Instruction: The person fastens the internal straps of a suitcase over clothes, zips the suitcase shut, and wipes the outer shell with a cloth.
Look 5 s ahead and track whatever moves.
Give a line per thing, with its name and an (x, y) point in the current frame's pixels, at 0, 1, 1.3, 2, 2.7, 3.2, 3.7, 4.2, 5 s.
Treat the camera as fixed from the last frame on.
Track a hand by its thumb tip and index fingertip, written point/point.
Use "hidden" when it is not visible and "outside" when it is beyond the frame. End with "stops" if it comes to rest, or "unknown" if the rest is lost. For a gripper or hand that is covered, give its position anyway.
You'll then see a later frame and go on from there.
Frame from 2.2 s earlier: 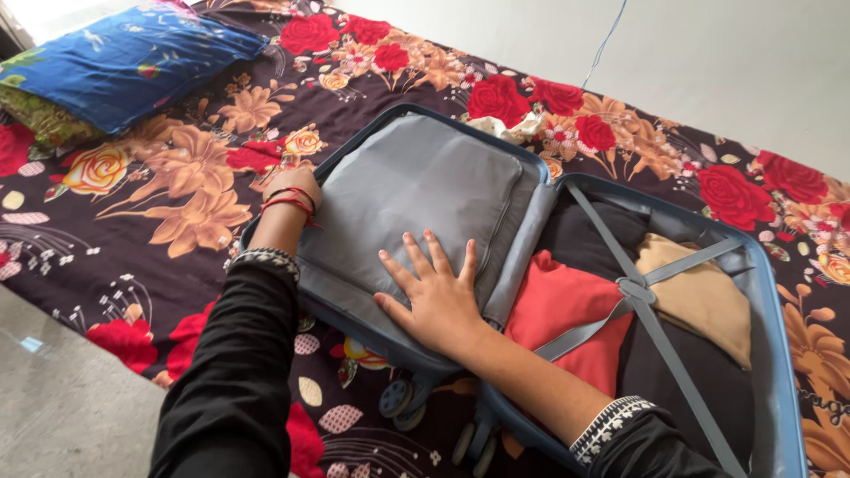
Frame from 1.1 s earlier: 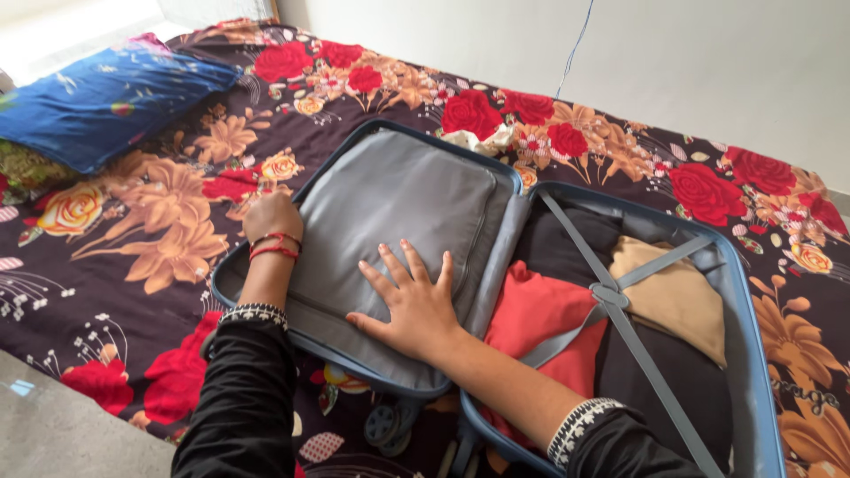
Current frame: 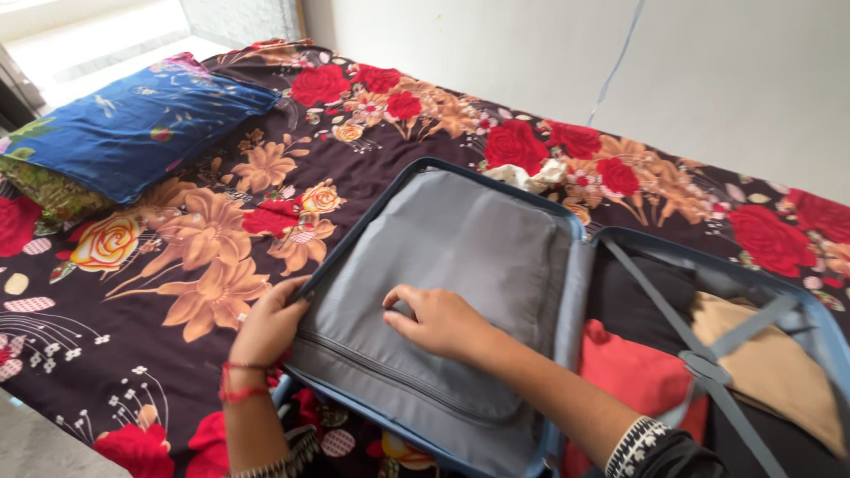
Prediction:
blue hard-shell suitcase: (564, 332) (560, 337) (570, 347) (566, 336) (612, 346) (632, 369) (641, 343) (643, 352) (646, 357)
left hand: (309, 298)/(315, 280) (265, 312)/(295, 296) (254, 312)/(292, 295) (266, 313)/(296, 294) (398, 329)/(380, 333) (836, 395)/(752, 427) outside outside outside
right hand: (391, 321)/(393, 309) (322, 264)/(333, 287) (319, 252)/(331, 288) (330, 254)/(339, 283) (395, 215)/(399, 254) (598, 170)/(590, 225) outside/(833, 250) outside outside

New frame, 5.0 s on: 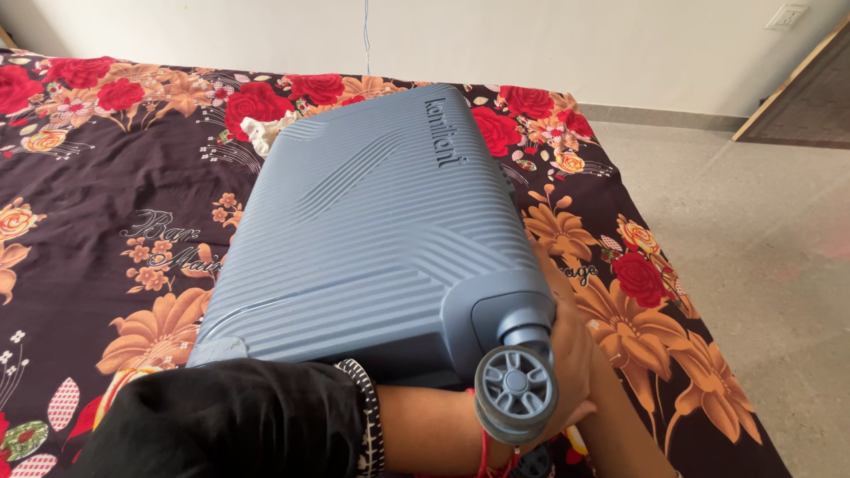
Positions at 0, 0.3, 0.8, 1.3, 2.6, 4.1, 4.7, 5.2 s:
blue hard-shell suitcase: (379, 239) (387, 240) (381, 248) (394, 244) (419, 239) (327, 213) (352, 233) (323, 200)
left hand: (570, 395)/(592, 360) (564, 410)/(599, 377) (460, 427)/(500, 380) (345, 319)/(290, 233) (263, 262)/(279, 232) (118, 305)/(150, 284) (217, 336)/(205, 326) (142, 257)/(118, 248)
right hand: (514, 287)/(510, 259) (526, 272)/(516, 255) (523, 285)/(509, 279) (516, 189)/(508, 210) (541, 206)/(533, 203) (526, 121)/(503, 127) (522, 141)/(492, 153) (534, 198)/(512, 194)

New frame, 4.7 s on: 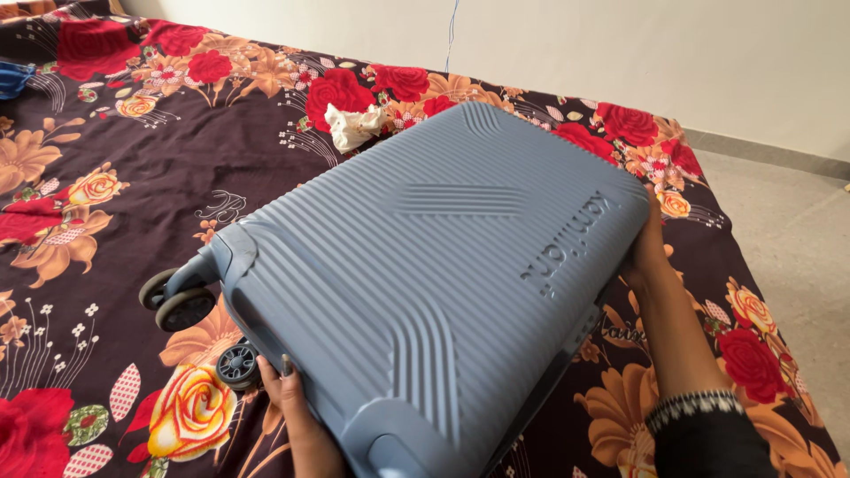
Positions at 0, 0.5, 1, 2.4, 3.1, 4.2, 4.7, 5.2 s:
blue hard-shell suitcase: (438, 266) (426, 237) (425, 259) (424, 262) (424, 262) (410, 252) (395, 260) (397, 258)
left hand: (280, 349)/(268, 335) (222, 269)/(199, 255) (211, 263)/(195, 243) (191, 314)/(156, 274) (519, 295)/(499, 228) (475, 294)/(469, 225) (525, 278)/(506, 212) (553, 271)/(538, 209)
right hand: (655, 188)/(605, 192) (682, 268)/(640, 251) (697, 400)/(673, 367) (639, 323)/(656, 272) (541, 323)/(563, 247) (582, 195)/(563, 192) (549, 194)/(536, 196) (551, 197)/(541, 200)

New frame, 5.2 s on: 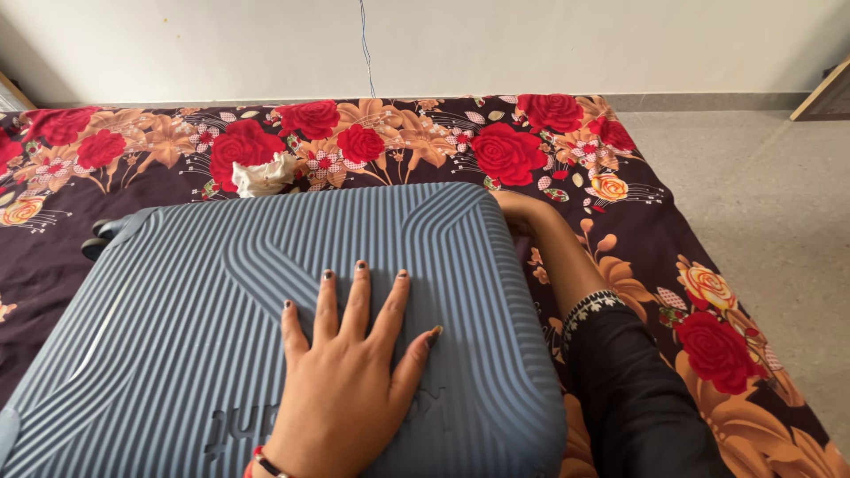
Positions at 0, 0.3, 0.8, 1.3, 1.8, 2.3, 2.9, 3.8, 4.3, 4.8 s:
blue hard-shell suitcase: (295, 332) (291, 336) (290, 332) (293, 336) (298, 337) (297, 336) (294, 335) (281, 346) (285, 348) (287, 341)
left hand: (424, 345)/(398, 270) (431, 344)/(409, 268) (434, 335)/(410, 266) (435, 334)/(408, 267) (438, 336)/(413, 268) (439, 337)/(414, 269) (435, 336)/(411, 270) (436, 328)/(408, 270) stops
right hand: (472, 212)/(464, 216) (469, 210)/(463, 216) (471, 226)/(463, 227) (468, 223)/(462, 217) (466, 218)/(455, 207) (469, 218)/(464, 210) (503, 223)/(498, 222) (542, 293)/(536, 288) (535, 321)/(530, 305) (553, 356)/(550, 332)

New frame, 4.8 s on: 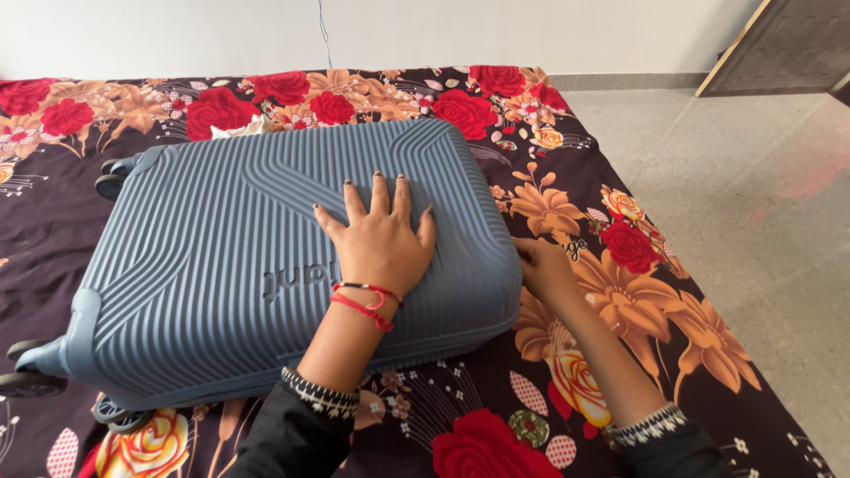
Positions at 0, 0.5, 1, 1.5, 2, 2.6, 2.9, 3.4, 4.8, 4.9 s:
blue hard-shell suitcase: (299, 252) (290, 259) (307, 254) (304, 254) (298, 255) (300, 257) (300, 255) (290, 252) (313, 245) (314, 244)
left hand: (424, 215)/(396, 178) (424, 220)/(391, 179) (436, 235)/(399, 187) (434, 235)/(395, 189) (436, 235)/(397, 190) (437, 236)/(397, 189) (434, 241)/(396, 196) (373, 348)/(384, 299) (335, 369)/(321, 363) (331, 367)/(318, 363)
right hand: (507, 254)/(504, 240) (522, 310)/(516, 293) (532, 327)/(527, 314) (519, 346)/(518, 332) (491, 369)/(491, 353) (416, 388)/(423, 369) (393, 386)/(399, 368) (352, 400)/(360, 394) (367, 332)/(348, 305) (367, 332)/(349, 306)

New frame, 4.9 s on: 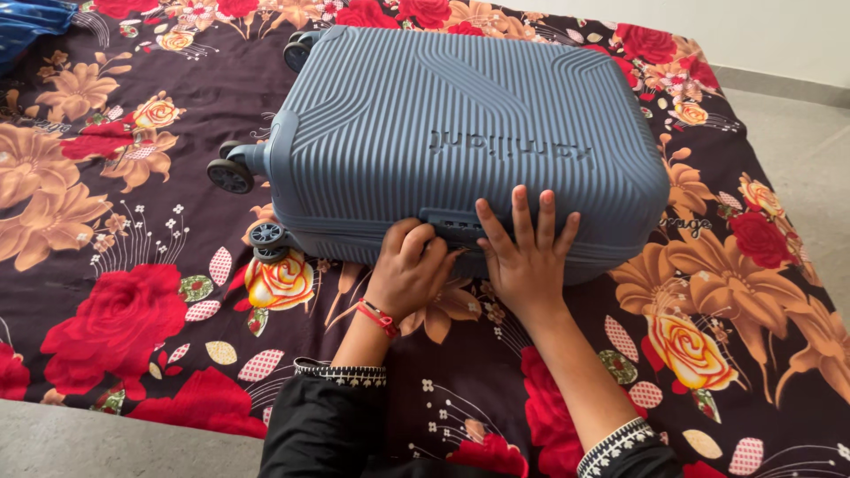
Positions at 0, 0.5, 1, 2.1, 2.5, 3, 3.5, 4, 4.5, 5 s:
left hand: (452, 256)/(444, 247) (444, 261)/(438, 257) (434, 251)/(418, 245) (404, 263)/(381, 263) (391, 264)/(378, 263) (383, 263)/(375, 261) (367, 266)/(354, 270) (349, 261)/(335, 268) (335, 259)/(322, 264) (313, 250)/(304, 260)

